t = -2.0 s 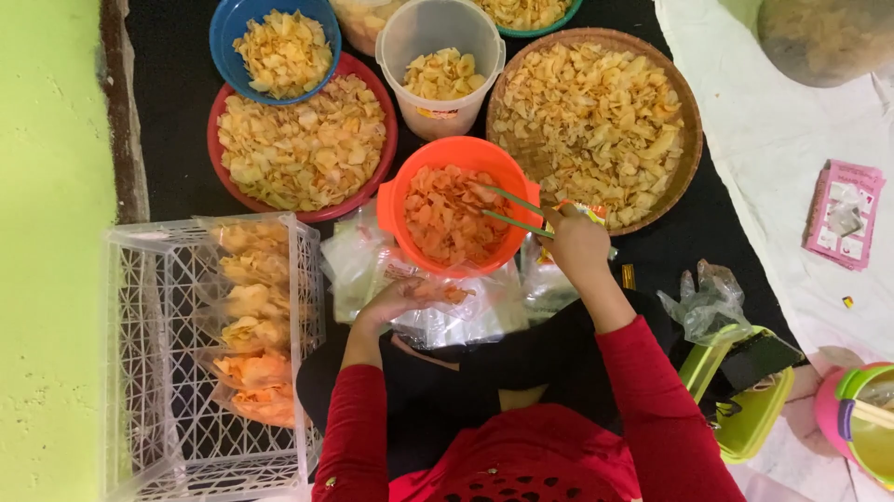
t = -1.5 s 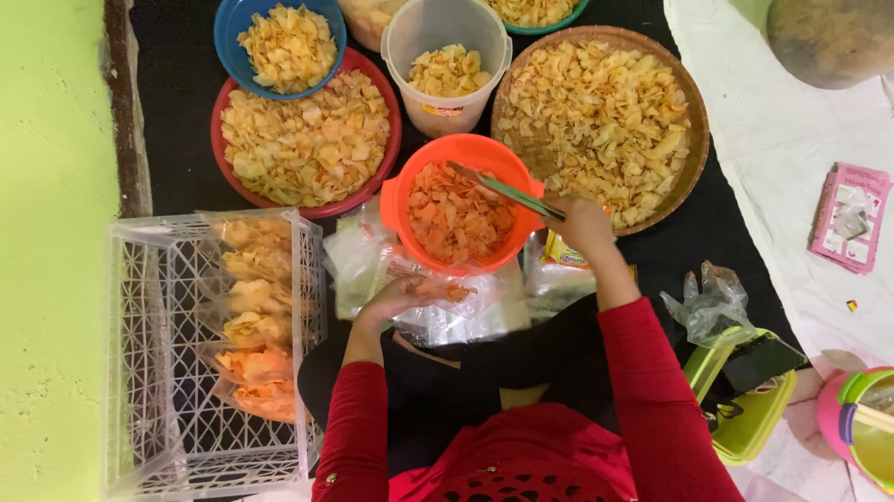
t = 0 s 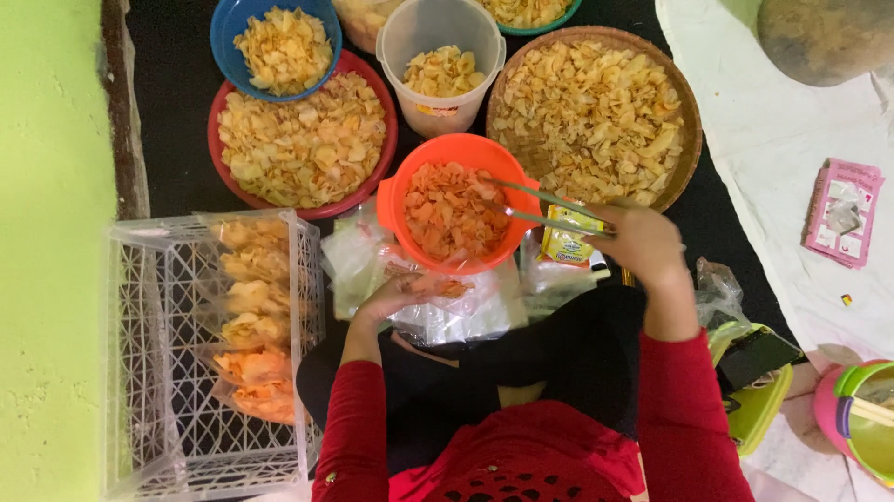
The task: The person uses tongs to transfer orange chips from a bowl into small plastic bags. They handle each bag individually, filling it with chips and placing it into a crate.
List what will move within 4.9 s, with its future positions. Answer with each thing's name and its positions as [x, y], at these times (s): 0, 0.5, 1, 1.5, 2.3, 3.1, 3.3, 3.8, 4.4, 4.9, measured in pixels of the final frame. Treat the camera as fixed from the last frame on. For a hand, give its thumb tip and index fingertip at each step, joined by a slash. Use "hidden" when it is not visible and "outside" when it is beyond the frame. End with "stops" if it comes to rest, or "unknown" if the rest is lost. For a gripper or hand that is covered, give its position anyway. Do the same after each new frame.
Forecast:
metal tongs: [553, 211] [507, 192] [550, 254] [545, 239] [498, 199] [512, 209] [526, 206] [518, 202] [521, 200] [519, 212]
small clear plastic bag with orange chips: [436, 283] [432, 281] [433, 271] [437, 268] [444, 273] [441, 268] [438, 262] [436, 254] [440, 260] [426, 250]
left hand: [434, 304]/[438, 282] [430, 301]/[434, 275] [432, 295]/[435, 277] [431, 296]/[434, 275] [424, 301]/[426, 272] [425, 293]/[427, 266] [421, 291]/[423, 269] [427, 284]/[424, 262] [430, 289]/[426, 263] [418, 273]/[414, 267]
right hand: [586, 239]/[584, 211] [537, 223]/[535, 202] [603, 269]/[598, 247] [586, 262]/[578, 234] [522, 225]/[523, 202] [532, 234]/[535, 214] [539, 237]/[552, 204] [532, 229]/[542, 201] [545, 233]/[555, 206] [533, 246]/[550, 209]

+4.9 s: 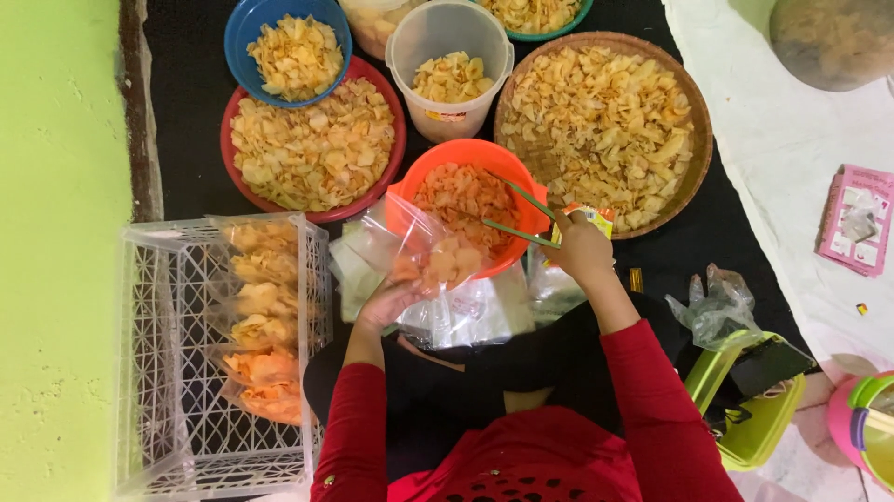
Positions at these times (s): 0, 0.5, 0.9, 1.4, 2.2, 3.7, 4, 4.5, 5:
metal tongs: [525, 218] [522, 208] [525, 207] [481, 217] [489, 221] [550, 208] [494, 209] [523, 203] [517, 202]
small clear plastic bag with orange chips: [432, 255] [445, 288] [438, 286] stops
left hand: [423, 278]/[419, 272] [439, 308]/[444, 278] stops
right hand: [539, 251]/[556, 214] [537, 236]/[546, 210] [545, 241]/[550, 215] [515, 244]/[511, 215] [533, 251]/[527, 222] [587, 244]/[583, 209] [536, 233]/[526, 209] [552, 236]/[551, 206] [539, 234]/[541, 208]

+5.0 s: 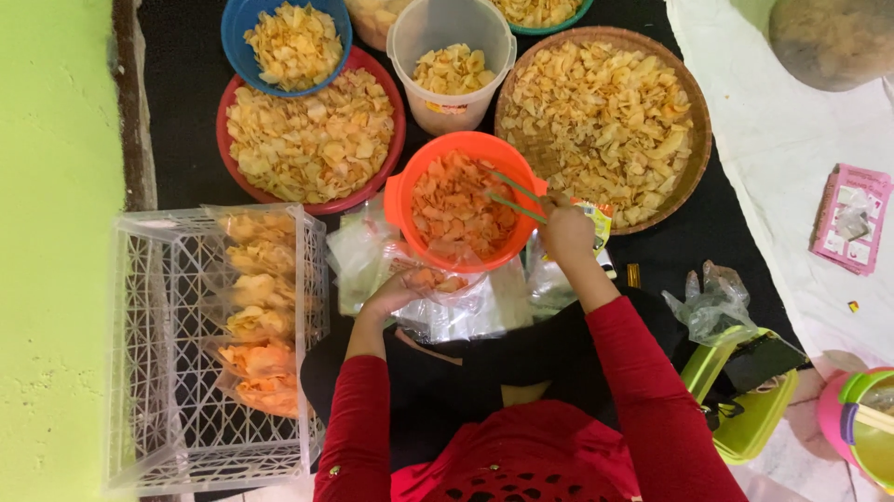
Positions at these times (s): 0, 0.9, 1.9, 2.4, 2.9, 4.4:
metal tongs: [518, 197] [508, 214] [537, 216] [515, 203] [523, 272] [499, 219]
right hand: [540, 229]/[542, 203] [541, 244]/[537, 224] [578, 247]/[568, 216] [559, 233]/[551, 214] [569, 282]/[560, 264] [530, 249]/[532, 216]

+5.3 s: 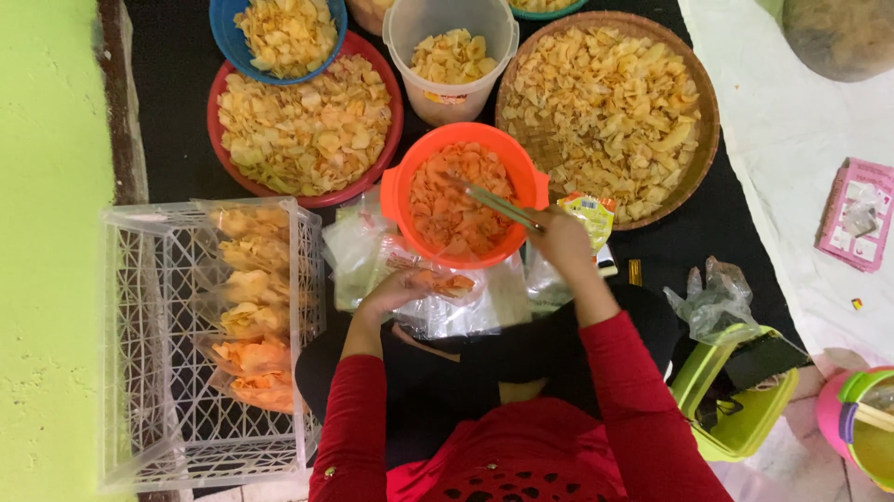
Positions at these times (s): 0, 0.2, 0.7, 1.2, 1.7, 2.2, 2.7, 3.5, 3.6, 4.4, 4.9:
metal tongs: [497, 204] [533, 208] [527, 275] [553, 241] [497, 181] [520, 216] [488, 200] [501, 223] [506, 216] [504, 219] [515, 199]
right hand: [525, 234]/[522, 217] [577, 246]/[573, 225] [575, 290]/[566, 275] [589, 268]/[586, 237] [514, 214]/[532, 197] [541, 248]/[561, 213] [509, 229]/[519, 195] [526, 254]/[538, 213] [528, 246]/[539, 207] [516, 227]/[554, 206] [542, 199]/[569, 211]

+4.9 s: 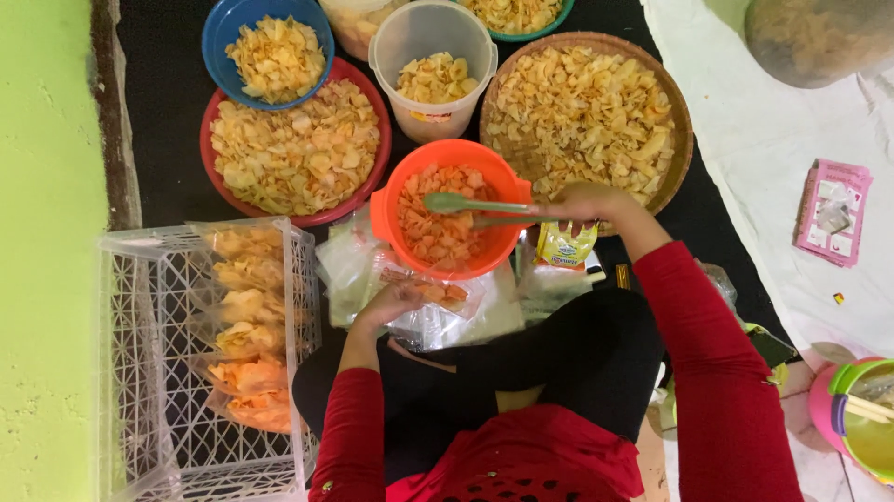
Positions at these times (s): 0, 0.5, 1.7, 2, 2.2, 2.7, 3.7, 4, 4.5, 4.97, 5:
metal tongs: [500, 212] [491, 227] [515, 198] [490, 202] [488, 198] [494, 198] [532, 224] [494, 213] [508, 226] [495, 214] [495, 215]
left hand: [428, 307]/[432, 290] [426, 306]/[433, 286] [426, 304]/[434, 286] [425, 305]/[433, 280] [425, 304]/[433, 280] [425, 305]/[435, 281] [439, 311]/[449, 283] [437, 313]/[449, 285] [434, 311]/[448, 285] [428, 309]/[440, 285] [428, 309]/[441, 285]
right hand: [525, 210]/[552, 221] [501, 225]/[526, 206] [545, 223]/[550, 189] [533, 218]/[533, 197] [530, 199]/[530, 198] [534, 207]/[539, 195] [571, 242]/[570, 215] [520, 243]/[532, 207] [535, 251]/[539, 227] [521, 243]/[530, 222] [519, 244]/[529, 224]

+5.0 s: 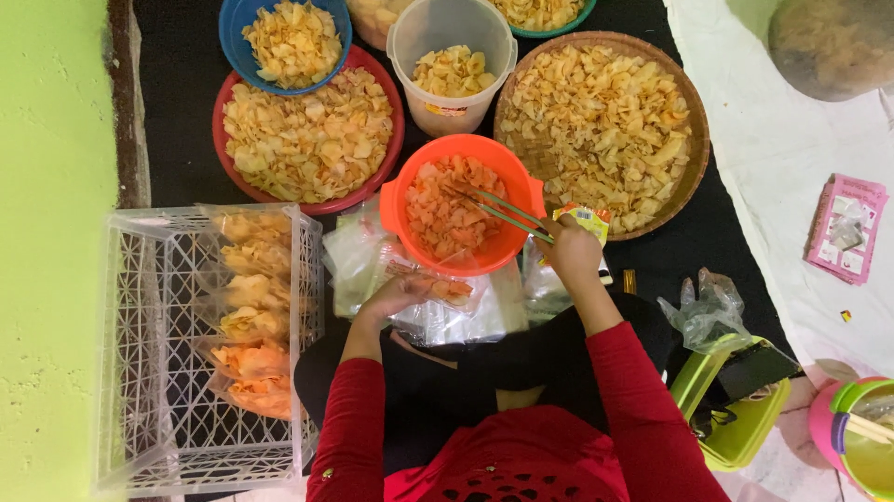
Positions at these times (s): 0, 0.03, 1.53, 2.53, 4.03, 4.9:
metal tongs: [508, 213] [508, 214] [490, 213] [504, 197] [505, 203] [524, 293]
left hand: [436, 305]/[450, 281] [436, 305]/[450, 281] [430, 296]/[438, 266] [431, 306]/[417, 246] stops
right hand: [533, 244]/[543, 223] [531, 244]/[542, 225] [502, 248]/[517, 221] [536, 232]/[539, 210] [525, 231]/[528, 211] [574, 313]/[568, 293]

